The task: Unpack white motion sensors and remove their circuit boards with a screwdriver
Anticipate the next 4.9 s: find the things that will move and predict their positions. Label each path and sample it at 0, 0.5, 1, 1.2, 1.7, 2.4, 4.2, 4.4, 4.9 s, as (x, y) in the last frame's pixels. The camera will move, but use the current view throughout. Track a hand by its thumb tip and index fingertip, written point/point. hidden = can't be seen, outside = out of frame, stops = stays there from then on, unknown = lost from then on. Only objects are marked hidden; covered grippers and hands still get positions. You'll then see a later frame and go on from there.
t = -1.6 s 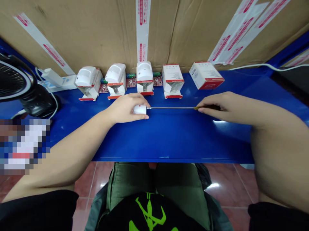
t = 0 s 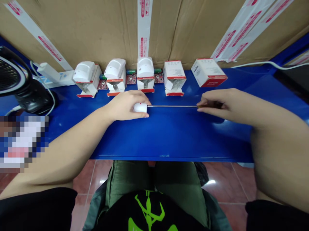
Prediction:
yellow and black screwdriver: (195, 107) (197, 106) (207, 102) (209, 104) (227, 109) (227, 109) (275, 56) (244, 56) (179, 55)
white motion sensor front cover: (138, 108) (136, 106) (133, 104) (132, 106) (153, 119) (155, 115) (114, 109) stops
left hand: (148, 116)/(149, 108) (148, 108)/(144, 109) (140, 114)/(144, 99) (132, 116)/(137, 101) (156, 134)/(153, 112) (160, 128)/(155, 107) (151, 130)/(157, 116) (153, 130)/(158, 116) (153, 130)/(152, 121)
right hand: (191, 112)/(200, 112) (194, 112)/(203, 112) (198, 110)/(210, 108) (200, 108)/(206, 104) (159, 134)/(153, 110) (160, 130)/(159, 106) unknown

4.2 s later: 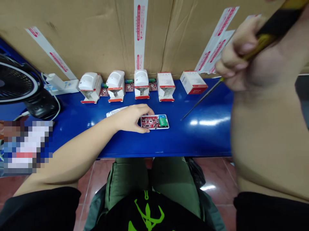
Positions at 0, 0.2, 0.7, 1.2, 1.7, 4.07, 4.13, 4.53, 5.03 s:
yellow and black screwdriver: (227, 76) (208, 75) (166, 73) (158, 74) (158, 75) (154, 74) (152, 74) (149, 76) (176, 64)
left hand: (148, 130)/(153, 119) (150, 131)/(153, 119) (150, 131)/(149, 123) (150, 131)/(148, 123) (150, 131)/(147, 124) (151, 132)/(151, 122) (151, 132)/(151, 122) (151, 132)/(152, 122) (150, 113)/(149, 116)

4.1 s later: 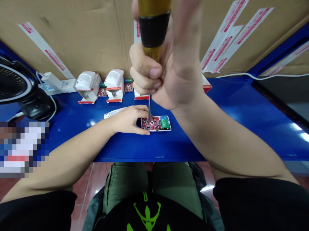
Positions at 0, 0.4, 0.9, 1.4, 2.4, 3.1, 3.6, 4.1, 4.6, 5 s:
yellow and black screwdriver: (152, 74) (148, 75) (179, 62) (191, 57) (189, 105) (200, 110) stops
white motion sensor front cover: (114, 114) (114, 114) (114, 114) (114, 114) (119, 115) (139, 109) (123, 114) (118, 115) stops
white motion sensor back plate: (156, 124) (156, 125) (156, 124) (156, 124) (156, 124) (156, 124) (156, 124) (155, 124) (154, 121) (153, 113)
red circuit board with green battery: (155, 123) (155, 123) (156, 124) (156, 124) (156, 124) (156, 124) (156, 124) (155, 122) (156, 118) (154, 113)
tiny silver screw: hidden hidden (151, 115) (149, 114) (145, 112) stops
left hand: (150, 135)/(151, 124) (151, 135)/(152, 124) (150, 115)/(149, 118) (143, 109)/(146, 111) (114, 125)/(113, 110) (134, 120)/(134, 105) (119, 121)/(123, 106) (149, 132)/(156, 116) (148, 129)/(155, 110) (149, 118)/(152, 104)
right hand: (126, 36)/(129, 36) (134, 11)/(119, 43) unknown

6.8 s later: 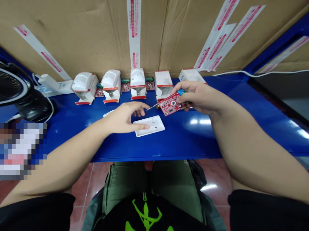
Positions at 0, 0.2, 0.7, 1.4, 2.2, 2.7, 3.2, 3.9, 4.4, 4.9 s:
white motion sensor front cover: (113, 115) (114, 115) (116, 115) (118, 116) (119, 111) (121, 96) (123, 97) (125, 99) (126, 98) (131, 104)
red circuit board with green battery: (174, 103) (172, 106) (169, 109) (185, 117) (180, 126) stops
left hand: (148, 127)/(149, 111) (148, 116)/(147, 112) (150, 122)/(147, 114) (130, 112)/(130, 110) (116, 118)/(118, 106) (122, 106)/(122, 90) (124, 108)/(126, 91) (126, 109)/(127, 91) (129, 111)/(128, 90) (130, 115)/(133, 96)
right hand: (172, 104)/(172, 96) (170, 107)/(168, 100) (165, 109)/(163, 103) (183, 119)/(181, 116) (151, 112)/(148, 112) (144, 110)/(142, 112) (141, 106)/(136, 108) (145, 109)/(143, 108) (144, 106)/(145, 108) (146, 125)/(147, 128)

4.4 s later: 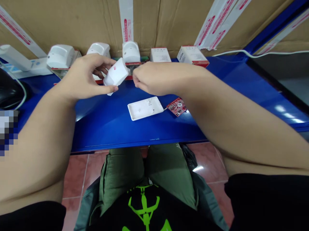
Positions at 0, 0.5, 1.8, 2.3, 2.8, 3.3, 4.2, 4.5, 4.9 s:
white motion sensor front cover: (116, 74) (123, 83) (132, 77) (137, 94) (137, 96) (137, 96) (137, 98) (136, 98) (131, 96)
white motion sensor back plate: (145, 108) (145, 108) (141, 101) (139, 102) (138, 102) (138, 102) (137, 103) (137, 104) (130, 103)
left hand: (120, 89)/(118, 67) (122, 95)/(125, 75) (136, 95)/(132, 66) (133, 107)/(137, 89) (134, 111)/(138, 91) (136, 111)/(138, 94) (136, 114)/(137, 97) (133, 110)/(137, 92) (134, 106)/(133, 84)
right hand: (139, 85)/(140, 90) (141, 108)/(142, 112) (146, 104)/(152, 100) (145, 110)/(142, 87) (146, 110)/(143, 91) (148, 110)/(142, 92) (145, 112)/(140, 92) (145, 111)/(139, 95) (143, 101)/(137, 93)

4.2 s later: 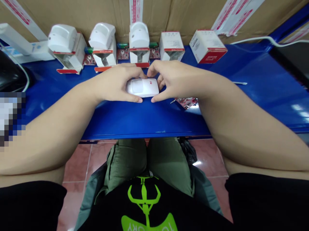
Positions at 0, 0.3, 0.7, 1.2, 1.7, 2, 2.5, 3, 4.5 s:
white motion sensor front cover: (143, 87) (142, 87) (137, 85) (137, 82) (140, 87) (147, 77) (175, 35) stops
white motion sensor back plate: (143, 92) (143, 93) (136, 92) (136, 87) (141, 92) (148, 82) (174, 42) stops
left hand: (142, 104)/(144, 86) (139, 100)/(144, 81) (140, 96)/(140, 72) (146, 76)/(137, 69) (143, 75)/(135, 70) (140, 69)/(135, 69) (142, 83)/(140, 81) (142, 84)/(141, 83) (142, 90)/(141, 85)
right hand: (151, 103)/(147, 81) (151, 101)/(146, 84) (150, 91)/(144, 81) (141, 98)/(135, 74) (142, 104)/(131, 77) (149, 95)/(137, 64) (171, 51)/(172, 26) (180, 76)/(188, 68) (186, 68)/(185, 56)

